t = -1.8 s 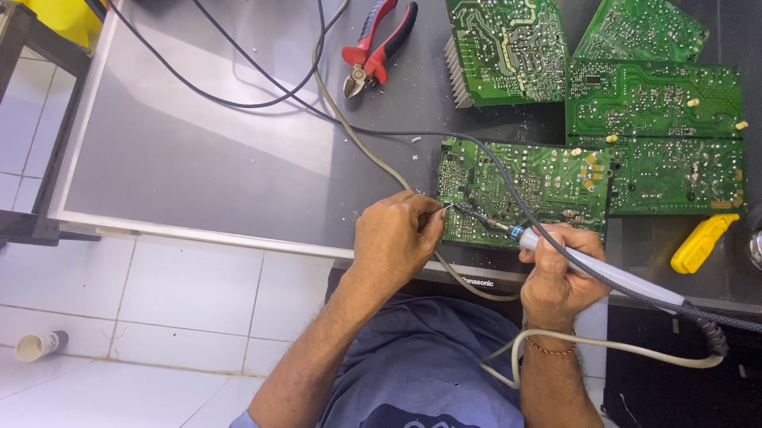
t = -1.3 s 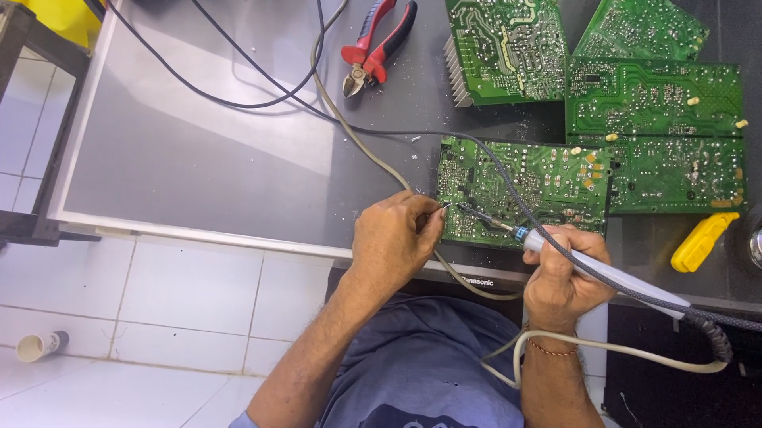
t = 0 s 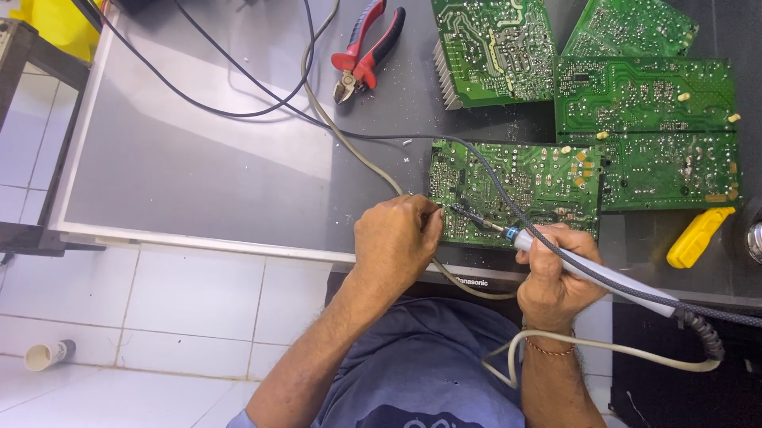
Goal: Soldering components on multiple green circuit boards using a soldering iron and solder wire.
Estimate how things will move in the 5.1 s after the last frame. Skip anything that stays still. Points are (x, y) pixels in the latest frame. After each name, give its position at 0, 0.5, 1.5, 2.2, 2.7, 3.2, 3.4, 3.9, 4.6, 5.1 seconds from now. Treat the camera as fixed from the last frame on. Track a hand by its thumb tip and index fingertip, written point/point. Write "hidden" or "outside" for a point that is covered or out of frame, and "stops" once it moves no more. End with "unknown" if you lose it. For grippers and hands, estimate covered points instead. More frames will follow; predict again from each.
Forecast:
gray-handled soldering iron: (577, 266) (577, 266) (601, 264) (630, 315) (641, 318) (667, 351) (674, 355) (683, 353) (631, 341) (627, 331)
blue and yellow solder wire spool: (423, 220) (422, 220) (398, 220) (437, 379) (449, 361) (526, 352) (535, 349) (511, 339) (444, 313) (445, 296)
left hand: (437, 214)/(433, 212) (435, 214)/(433, 211) (423, 201)/(422, 207) (472, 403)/(471, 395) (493, 366)/(489, 367) (586, 344)/(576, 348) (597, 341)/(586, 349) (556, 369)/(560, 341) (490, 318)/(490, 318) (487, 304)/(486, 284)
right hand: (540, 235)/(537, 236) (540, 234)/(534, 235) (574, 241)/(566, 244) (600, 287)/(598, 288) (651, 338)/(659, 284) (613, 359)/(669, 325) (614, 350)/(670, 329) (625, 332)/(684, 334) (574, 331)/(632, 322) (574, 318)/(631, 312)

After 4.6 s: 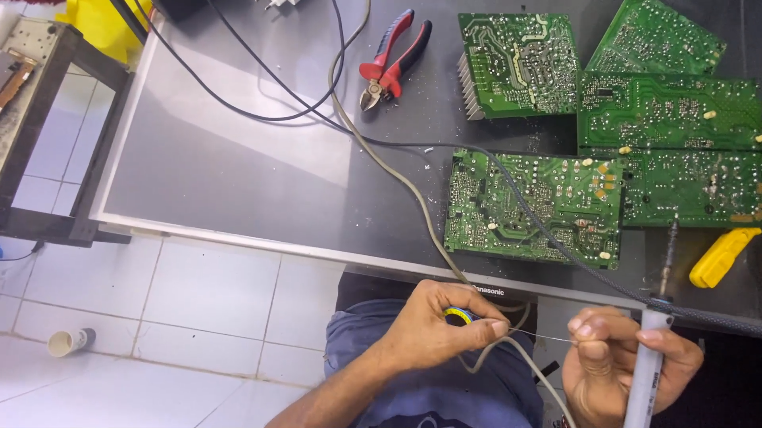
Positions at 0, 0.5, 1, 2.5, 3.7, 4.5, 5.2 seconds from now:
gray-handled soldering iron: (649, 357) (645, 346) (640, 348) (641, 227) (607, 228) (602, 227) (600, 227)
blue and yellow solder wire spool: (458, 319) (460, 301) (481, 311) (385, 198) stops
left hand: (505, 325)/(505, 326) (502, 311)/(502, 291) (537, 331)/(533, 321) (424, 189)/(417, 200) stops
right hand: (590, 344)/(651, 338) (590, 330)/(649, 327) (587, 326)/(645, 329) (607, 195)/(619, 210) (572, 202)/(579, 209) (563, 200)/(569, 207) (560, 201)/(567, 206)

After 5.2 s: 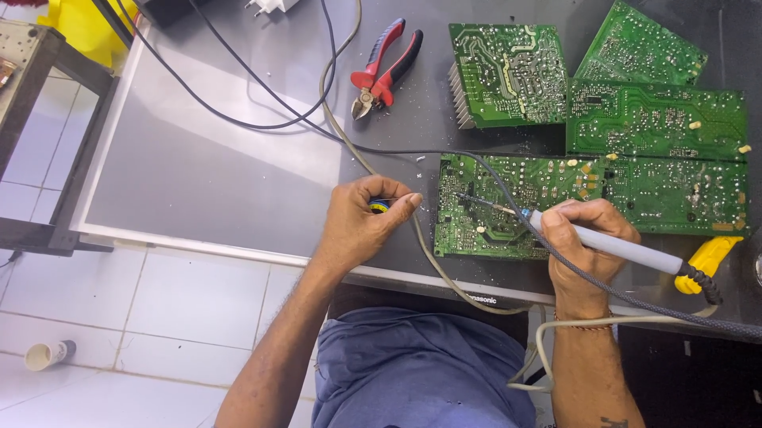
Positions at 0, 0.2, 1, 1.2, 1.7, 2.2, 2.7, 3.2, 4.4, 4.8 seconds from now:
gray-handled soldering iron: (591, 238) (591, 238) (590, 239) (589, 238) (588, 239) (589, 238) (596, 238) (589, 245) (575, 244) (574, 243)
blue and yellow solder wire spool: (380, 207) (380, 207) (380, 208) (379, 207) (380, 207) (380, 207) (376, 205) (365, 218) stops
left hand: (418, 197)/(409, 208) (417, 197)/(409, 208) (418, 197)/(410, 208) (419, 198)/(411, 207) (419, 198)/(411, 206) (419, 198)/(411, 207) (416, 193)/(408, 202) (404, 209)/(396, 217) stops
right hand: (551, 211)/(558, 216) (551, 211)/(558, 217) (548, 211)/(558, 217) (549, 211)/(558, 217) (550, 212)/(557, 217) (551, 211)/(557, 217) (562, 208)/(569, 210) (548, 218)/(556, 220) (528, 219)/(540, 221) (529, 221)/(541, 222)

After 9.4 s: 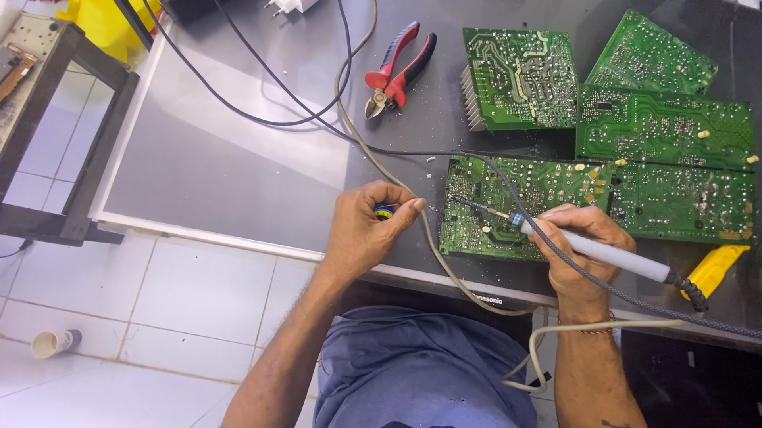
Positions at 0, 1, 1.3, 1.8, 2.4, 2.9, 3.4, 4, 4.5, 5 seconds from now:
gray-handled soldering iron: (581, 244) (581, 244) (584, 246) (588, 249) (617, 250) (614, 271) (607, 281) (597, 276) stops
blue and yellow solder wire spool: (383, 213) (379, 211) (380, 212) (379, 211) (381, 213) (418, 187) (433, 192) (424, 186) stops
left hand: (421, 202)/(413, 213) (416, 198)/(410, 207) (417, 200)/(410, 210) (415, 199)/(409, 208) (418, 200)/(411, 208) (460, 183)/(450, 195) (472, 193)/(458, 200) (460, 182)/(451, 191) stops
right hand: (538, 218)/(549, 222) (537, 220)/(551, 220) (543, 223)/(554, 223) (546, 225)/(556, 225) (584, 228)/(588, 225) (585, 239)/(590, 238) (580, 249)/(585, 251) (572, 242)/(579, 246) (565, 241)/(569, 245) (563, 242)/(569, 245)

